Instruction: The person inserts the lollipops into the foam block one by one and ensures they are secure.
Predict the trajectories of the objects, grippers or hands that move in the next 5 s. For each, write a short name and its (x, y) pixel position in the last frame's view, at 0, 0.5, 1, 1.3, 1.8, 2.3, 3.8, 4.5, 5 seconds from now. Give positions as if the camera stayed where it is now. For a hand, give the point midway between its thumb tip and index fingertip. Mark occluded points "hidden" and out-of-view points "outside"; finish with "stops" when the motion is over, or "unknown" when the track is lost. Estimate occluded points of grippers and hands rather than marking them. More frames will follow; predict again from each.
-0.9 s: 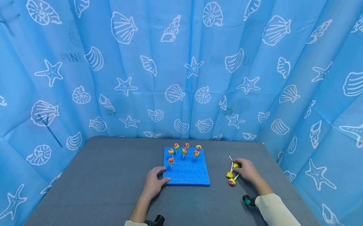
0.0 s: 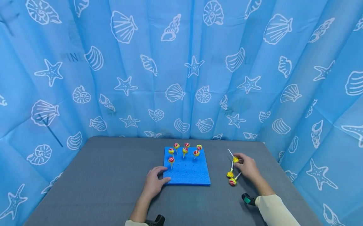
yellow and red lollipop: (236, 160) (233, 157) (227, 162) (225, 164) (219, 165) (213, 165) (194, 163) (188, 158) (186, 157)
right hand: (237, 159) (236, 157) (230, 161) (227, 164) (222, 164) (216, 166) (195, 163) (191, 157) (190, 157)

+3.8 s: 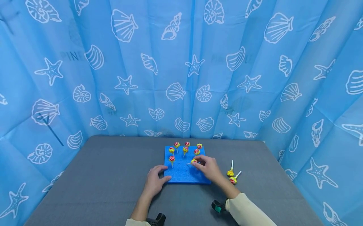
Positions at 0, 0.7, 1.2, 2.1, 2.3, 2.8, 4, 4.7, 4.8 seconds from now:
yellow and red lollipop: (194, 162) (189, 157) stops
right hand: (196, 162) (191, 156) (190, 156) (196, 159) (198, 161) (206, 164) (227, 174) (234, 180) (234, 181)

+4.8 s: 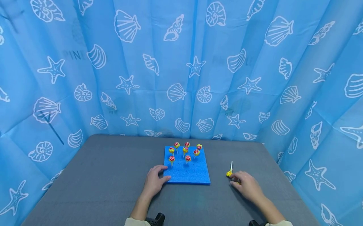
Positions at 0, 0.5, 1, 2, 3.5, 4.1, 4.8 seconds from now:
yellow and red lollipop: hidden (237, 185) (234, 180) (217, 169) (200, 158) stops
right hand: (234, 182) (233, 185) (230, 181) (216, 170) (201, 158) stops

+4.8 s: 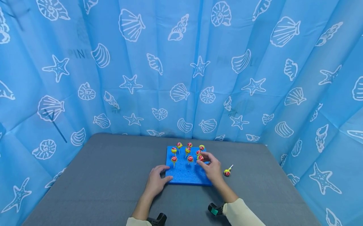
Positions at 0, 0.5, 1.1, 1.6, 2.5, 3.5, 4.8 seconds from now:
right hand: (202, 157) (203, 157) (202, 159) (200, 159) (209, 163) (223, 166) (229, 174)

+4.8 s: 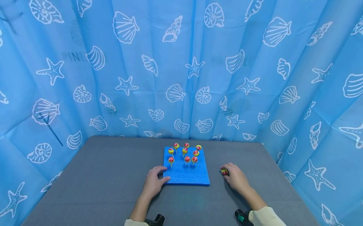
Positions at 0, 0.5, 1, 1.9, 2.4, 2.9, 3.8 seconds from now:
yellow and red lollipop: (224, 172) (224, 172) (221, 171) (213, 166) (208, 164) (203, 162) (198, 161)
right hand: (226, 173) (225, 173) (222, 171) (215, 166) (210, 164) (206, 161) (201, 161)

